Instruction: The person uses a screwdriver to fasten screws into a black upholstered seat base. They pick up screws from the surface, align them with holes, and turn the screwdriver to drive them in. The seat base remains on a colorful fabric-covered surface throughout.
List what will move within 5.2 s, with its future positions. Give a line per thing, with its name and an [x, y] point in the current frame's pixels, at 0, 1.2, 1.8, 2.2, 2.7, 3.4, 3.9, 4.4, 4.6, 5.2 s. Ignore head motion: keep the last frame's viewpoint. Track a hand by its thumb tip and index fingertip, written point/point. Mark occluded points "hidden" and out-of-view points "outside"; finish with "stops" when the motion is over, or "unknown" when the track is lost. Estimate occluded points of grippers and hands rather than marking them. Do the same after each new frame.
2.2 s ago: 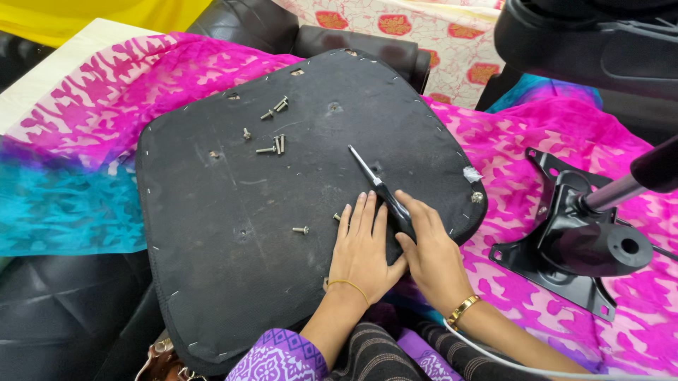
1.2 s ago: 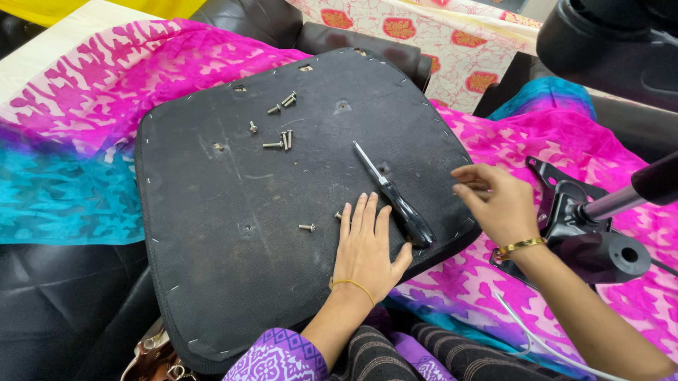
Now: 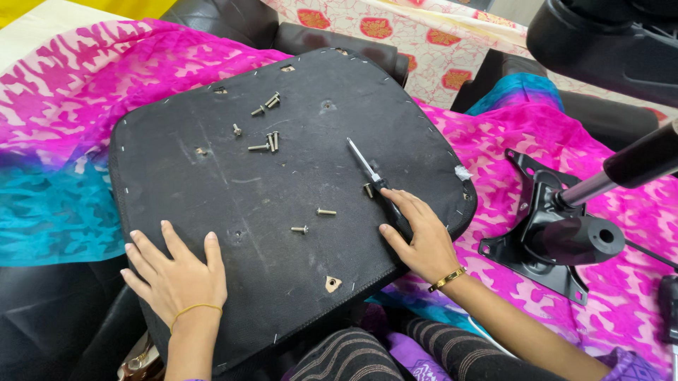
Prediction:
bunch of silver screws: [263, 131] [263, 131] [263, 131] [263, 131] [263, 131] [263, 131] [249, 137] [256, 140] [256, 140] [256, 131]
silver screw: [326, 212] [326, 212] [326, 212] [326, 212] [341, 194] hidden hidden hidden hidden hidden
left hand: [212, 237]/[159, 223] [368, 235]/[359, 197] [325, 223]/[349, 193] [345, 213]/[340, 185] [360, 219]/[352, 178] [297, 158]/[289, 135] [288, 159]/[274, 133] [359, 165]/[350, 131] [353, 148]/[344, 115] [325, 122]/[299, 96]
right hand: [383, 229]/[386, 191] [380, 221]/[376, 196] [390, 226]/[382, 203] [378, 214]/[373, 191] [372, 206]/[368, 186] [375, 209]/[368, 192] [377, 207]/[370, 190] [382, 208]/[377, 188] [385, 207]/[380, 187] [386, 205]/[381, 185]

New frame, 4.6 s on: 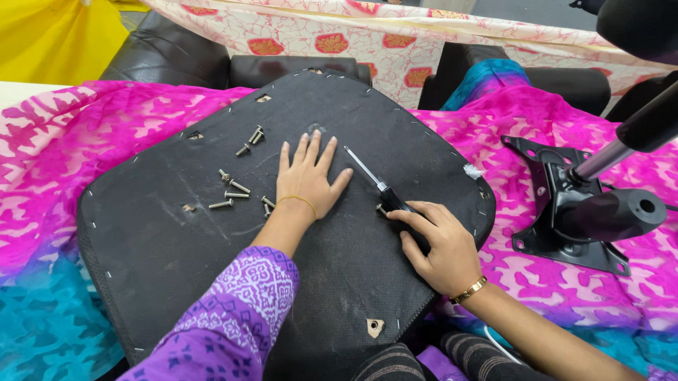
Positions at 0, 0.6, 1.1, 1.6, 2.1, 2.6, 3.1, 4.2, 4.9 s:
black upholstered seat base: [284, 222] [284, 222] [284, 222] [284, 222] [284, 222] [284, 222] [284, 222] [284, 222] [307, 222]
black-handled screwdriver: [389, 197] [389, 197] [389, 197] [389, 197] [367, 204] [332, 226] [334, 210] [337, 199] [337, 199]
bunch of silver screws: [237, 183] [235, 174] [234, 180] [240, 200] [242, 219] [233, 228] [211, 224] stops
silver screw: [381, 210] [381, 210] [381, 210] [381, 210] [370, 222] [344, 254] hidden hidden hidden
left hand: [347, 172]/[330, 137] [310, 148]/[274, 124] [271, 152]/[239, 129] [276, 186]/[244, 164] [271, 212]/[272, 192] [289, 236]/[268, 207] [364, 272]/[338, 226] [200, 270]/[139, 235] [141, 264]/[95, 297]

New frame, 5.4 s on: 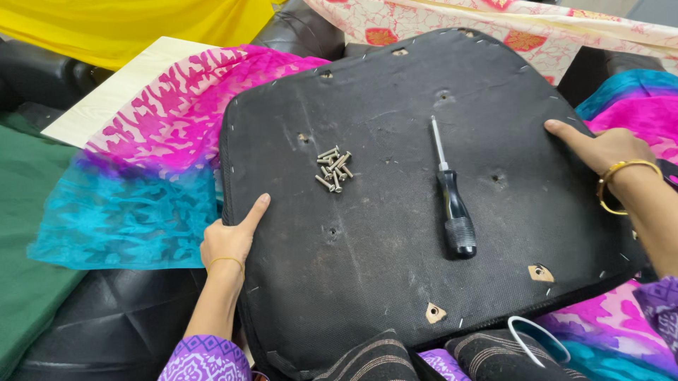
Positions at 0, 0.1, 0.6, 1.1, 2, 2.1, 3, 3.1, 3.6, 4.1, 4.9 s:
black upholstered seat base: [415, 190] [422, 179] [418, 167] [418, 116] [486, 8] [486, 8] [486, 8] [486, 8] [486, 8] [486, 8] [443, 112]
black-handled screwdriver: [449, 187] [449, 187] [449, 187] [449, 187] [479, 109] [470, 110] [466, 110] [461, 108] [433, 99] [422, 97] [444, 70]
bunch of silver screws: [334, 169] [334, 169] [334, 169] [334, 169] [334, 169] [334, 169] [334, 169] [334, 169] [362, 78] [384, 89] [384, 89]
left hand: [269, 201]/[243, 225] [268, 181]/[238, 203] [288, 149]/[250, 168] [300, 89]/[255, 108] [383, 90]/[360, 62] [377, 92]/[356, 66] [386, 114]/[370, 91] [390, 117]/[378, 100] [372, 117]/[373, 101] [362, 124]/[355, 102] [308, 117]/[282, 149]
right hand: [553, 131]/[601, 157] [573, 134]/[620, 162] [577, 167]/[620, 184] [571, 155]/[598, 185] [479, 130]/[461, 112] [468, 134]/[452, 116] [460, 150]/[442, 138] [461, 151]/[440, 140] [453, 150]/[433, 143] [449, 164]/[433, 140] [599, 153]/[639, 193]

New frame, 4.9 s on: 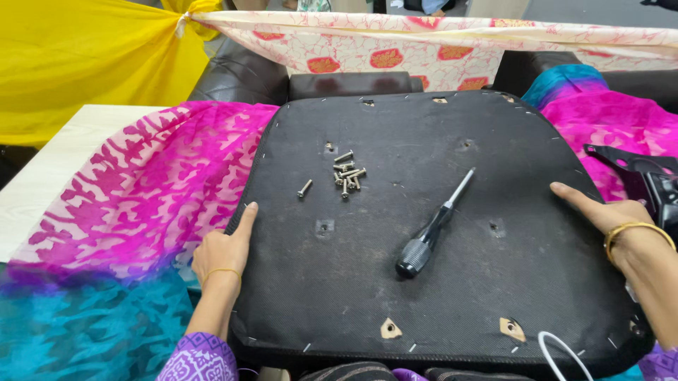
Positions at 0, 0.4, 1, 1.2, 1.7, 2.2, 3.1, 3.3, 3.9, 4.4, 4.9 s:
black upholstered seat base: [415, 217] [397, 216] [413, 236] stops
black-handled screwdriver: [439, 220] [439, 220] [439, 220] [439, 220] [441, 237] outside outside outside outside [636, 349] [628, 372]
left hand: [254, 210]/[230, 246] [241, 205]/[212, 237] [357, 223]/[338, 210] [363, 225]/[345, 214] [361, 233]/[340, 213] [347, 195]/[343, 180] [503, 315]/[487, 314] [507, 320]/[491, 319] [516, 329]/[499, 320] [514, 343]/[496, 326] [510, 341]/[499, 318]
right hand: [556, 191]/[594, 219] [516, 188]/[546, 211] [532, 198]/[539, 170] [494, 207]/[493, 175] [424, 236]/[413, 217] [612, 224]/[638, 201] [648, 239]/outside [660, 232]/outside outside/[634, 217] outside/[644, 206] outside/[631, 245]

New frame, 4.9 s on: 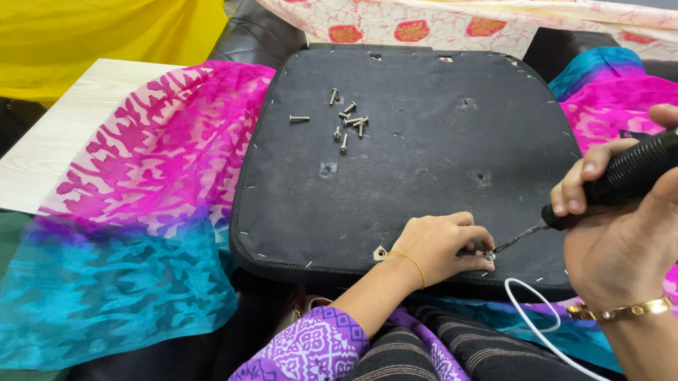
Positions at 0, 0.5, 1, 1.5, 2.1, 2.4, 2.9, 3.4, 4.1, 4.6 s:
black-handled screwdriver: [567, 210] [562, 210] [569, 207] [551, 194] [552, 190] [555, 197] [545, 197] [543, 198] [542, 192] [551, 206]
right hand: outside/[609, 166] outside/[630, 131] outside/[627, 132] [623, 161]/[624, 124] [635, 130]/[630, 105] [570, 132]/[613, 119] [599, 121]/[601, 107] [620, 165]/[610, 122] [615, 145]/[609, 117] [587, 154]/[604, 152]

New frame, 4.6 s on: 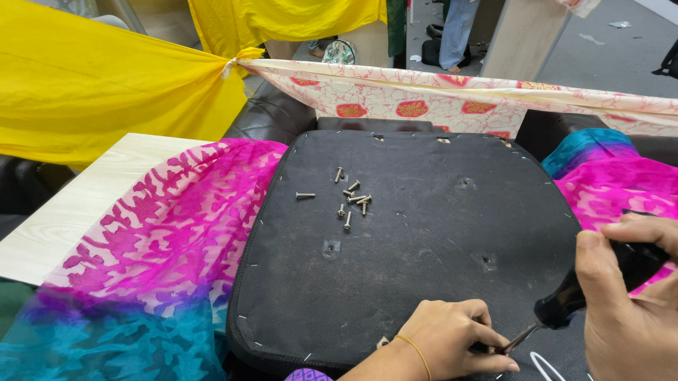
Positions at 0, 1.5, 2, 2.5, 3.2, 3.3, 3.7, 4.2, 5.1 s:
black-handled screwdriver: [561, 304] [560, 308] [537, 300] [545, 298] [541, 298] [539, 296] [542, 295] [542, 301] [558, 304]
right hand: [591, 248]/[608, 246] [599, 248]/[599, 228] [582, 259]/[590, 223] [618, 231]/[599, 212] [599, 231]/[581, 208] [577, 233]/[587, 207] [615, 230]/[591, 210] [615, 237]/[602, 220] [618, 226]/[600, 217]

